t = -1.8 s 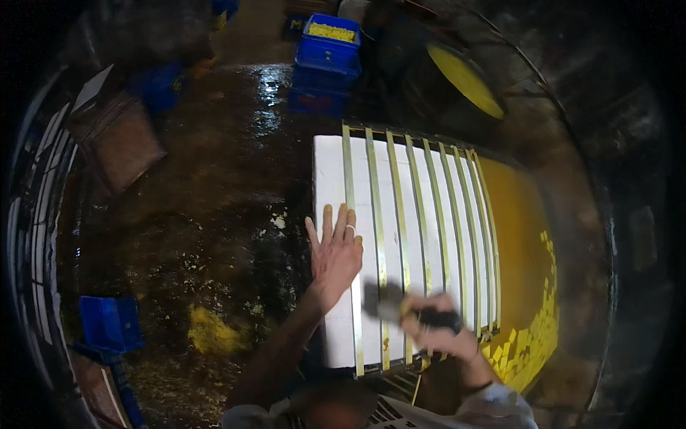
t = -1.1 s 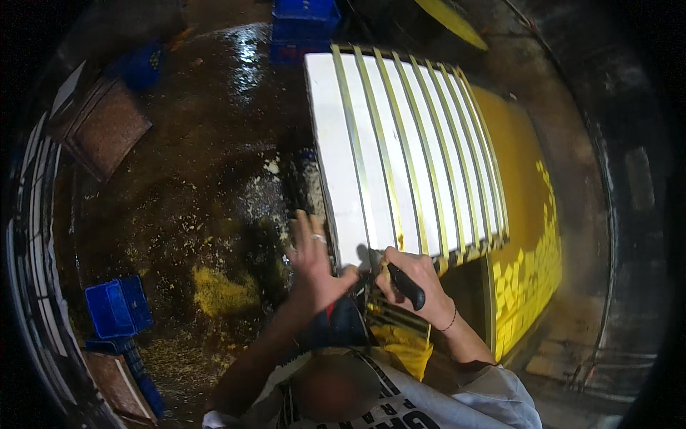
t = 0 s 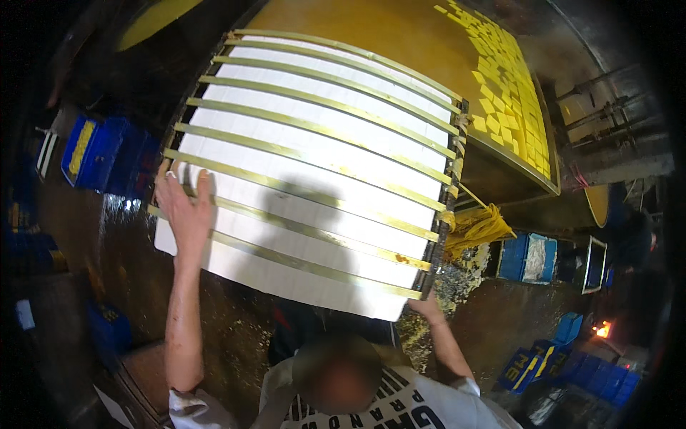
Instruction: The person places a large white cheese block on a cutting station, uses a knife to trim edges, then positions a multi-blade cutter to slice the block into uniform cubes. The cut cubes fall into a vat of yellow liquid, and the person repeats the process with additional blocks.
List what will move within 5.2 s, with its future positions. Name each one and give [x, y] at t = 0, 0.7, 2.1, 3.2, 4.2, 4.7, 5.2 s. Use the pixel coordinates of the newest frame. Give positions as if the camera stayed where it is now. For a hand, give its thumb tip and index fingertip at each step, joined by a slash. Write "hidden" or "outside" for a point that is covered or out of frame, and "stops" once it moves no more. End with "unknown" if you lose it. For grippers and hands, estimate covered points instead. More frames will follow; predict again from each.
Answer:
slatted metal cutting guide: [319, 166] [450, 238] hidden hidden hidden hidden hidden
large white cheese slab: [309, 177] [309, 177] [309, 177] [342, 99] [421, 55] [394, 20] hidden
wooden board with battens: hidden hidden hidden [305, 186] [398, 67] [395, 25] [346, 1]
small white cheese cube: hidden hidden [401, 303] [433, 130] [466, 38] hidden hidden
left hand: [201, 175]/[175, 161] [408, 316]/[406, 269] [148, 223]/[147, 212] [199, 133]/[220, 125] [236, 135]/[207, 119] [229, 138]/[217, 133] [234, 143]/[224, 141]
right hand: [402, 297]/[415, 275] [450, 294]/[460, 283] [401, 306]/[417, 299] [443, 212]/[443, 194] [495, 57]/[490, 54] outside [328, 5]/outside

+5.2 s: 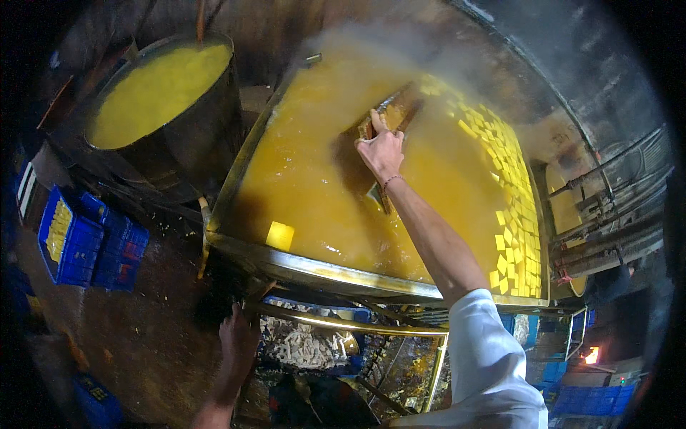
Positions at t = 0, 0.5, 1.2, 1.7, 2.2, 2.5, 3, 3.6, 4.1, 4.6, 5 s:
wooden board with battens: [386, 139] [491, 193] [387, 381] [338, 398] outside outside outside hidden hidden hidden hidden
left hand: [256, 317]/[241, 310] [351, 281]/[327, 253] outside outside outside outside outside unknown
right hand: [365, 143]/[376, 115] [515, 160]/[511, 111] outside outside outside outside outside unknown

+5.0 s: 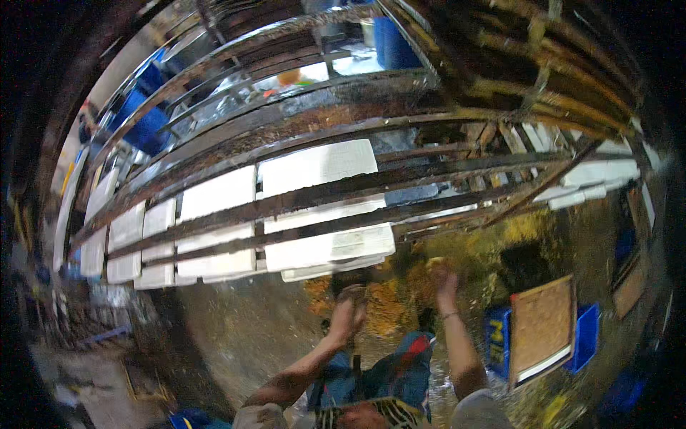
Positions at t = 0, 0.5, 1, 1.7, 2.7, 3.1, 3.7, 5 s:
large white cheese slab: [322, 182] [324, 197] [328, 198] [370, 315] hidden hidden hidden hidden
left hand: [367, 302]/[362, 290] [288, 247]/[281, 236] [274, 216]/[265, 209] [305, 282]/[305, 281] unknown
right hand: [433, 264]/[435, 259] [368, 233]/[371, 222] [390, 184]/[393, 187] [433, 324]/[438, 322] unknown

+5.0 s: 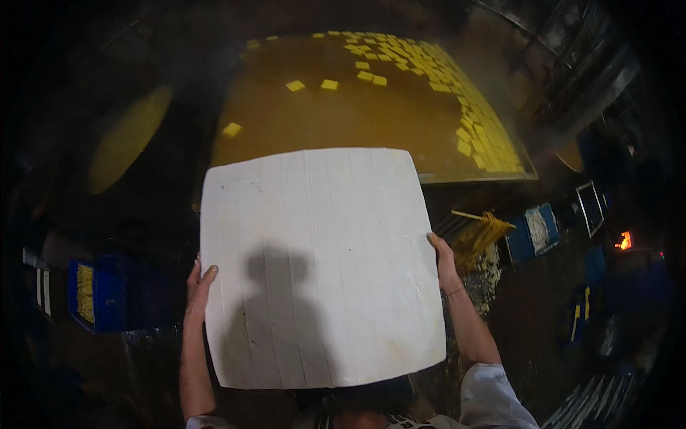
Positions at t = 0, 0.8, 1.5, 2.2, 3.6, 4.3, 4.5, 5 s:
black-handled knife: hidden hidden [236, 376] [410, 359] [292, 306] [212, 195] [209, 221] [233, 354]
large white cheese slab: [322, 268] [317, 260] [310, 242] [310, 242] [316, 261] stops
white cheese trimmings: hidden hidden hidden [356, 364] hidden hidden hidden [219, 292]
left hand: [214, 268]/[207, 255] [247, 359]/[218, 369] [229, 368]/[214, 361] [360, 359]/[357, 358] [247, 347]/[234, 325] [222, 192]/[229, 176] [220, 189]/[229, 181] [224, 296]/[223, 292]
right hand: [431, 236]/[416, 237] [446, 356]/[440, 344] [253, 378]/[251, 373] [420, 362]/[415, 357] [297, 331]/[300, 313] [211, 207]/[216, 203] [208, 236]/[212, 230] [230, 363]/[232, 353]

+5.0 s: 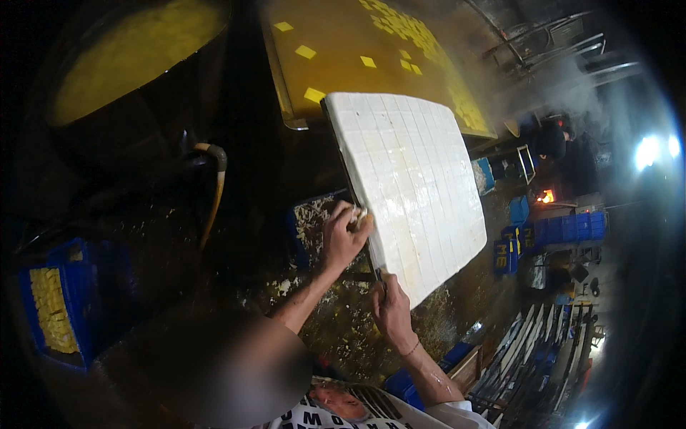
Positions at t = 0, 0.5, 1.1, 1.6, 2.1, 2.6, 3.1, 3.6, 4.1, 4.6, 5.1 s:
black-handled knife: [381, 279] [377, 341] [480, 285] [472, 162] [446, 116] [460, 165] [475, 222] [469, 239] [492, 231] [514, 223] [498, 218]
slatted metal cutting guide: hidden hidden hidden hidden [457, 201] [457, 201] [457, 201] [457, 201] [403, 215] [479, 243] [474, 217]
white cheese trimmings: [356, 218] [360, 316] hidden hidden hidden hidden [461, 201] [469, 210] [448, 311] hidden hidden
left hand: [370, 218]/[360, 216] [353, 302]/[363, 305] [322, 243]/[321, 233] [414, 189]/[405, 168] [446, 124]/[441, 110] [445, 141]/[439, 134] [464, 203]/[457, 198] [478, 215]/[467, 216] [452, 301]/[437, 293] [414, 273]/[391, 264] [457, 273]/[447, 265]
right hand: [377, 291]/[382, 278] [386, 358]/[384, 352] [481, 299]/[479, 293] [474, 173]/[470, 164] [447, 131]/[445, 122] [462, 176]/[460, 166] [478, 235]/[477, 220] [471, 246]/[469, 235] [399, 249]/[400, 249] [508, 228]/[502, 229] [522, 240]/[524, 230]

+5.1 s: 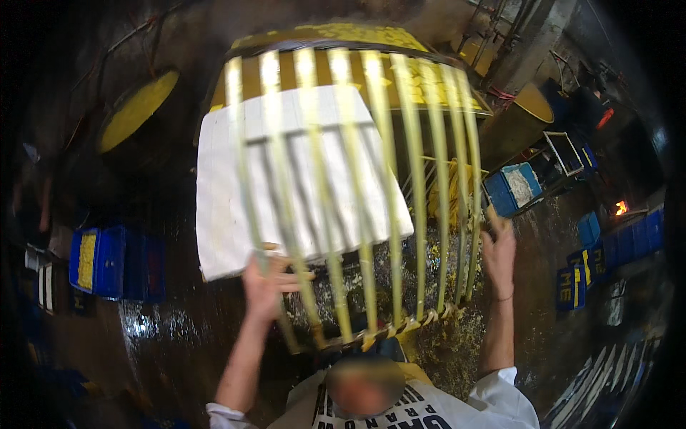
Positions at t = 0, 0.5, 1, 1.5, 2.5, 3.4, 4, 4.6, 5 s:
black-handled knife: [446, 200] [407, 195] [400, 193] [405, 197] [416, 192] [383, 141] [353, 96] [325, 70] [375, 198]
slatted metal cutting guide: [356, 193] [296, 175] [297, 174] [297, 174] [286, 176] [297, 165] [293, 165] [297, 157] [285, 163]
left hand: [277, 257]/[277, 248] [205, 205]/[201, 201] [205, 209]/[200, 202] [208, 288]/[201, 289] [228, 285]/[231, 285] [306, 203]/[291, 180] [291, 210]/[269, 178] [296, 204]/[275, 176] [292, 203]/[270, 178]
right hand: [480, 224]/[486, 208] [395, 212]/[399, 208] [390, 210]/[394, 205] [394, 214]/[398, 212] [401, 206]/[403, 205] [391, 140]/[381, 137] [345, 104]/[352, 100] [316, 73]/[323, 73] [359, 191]/[366, 194]

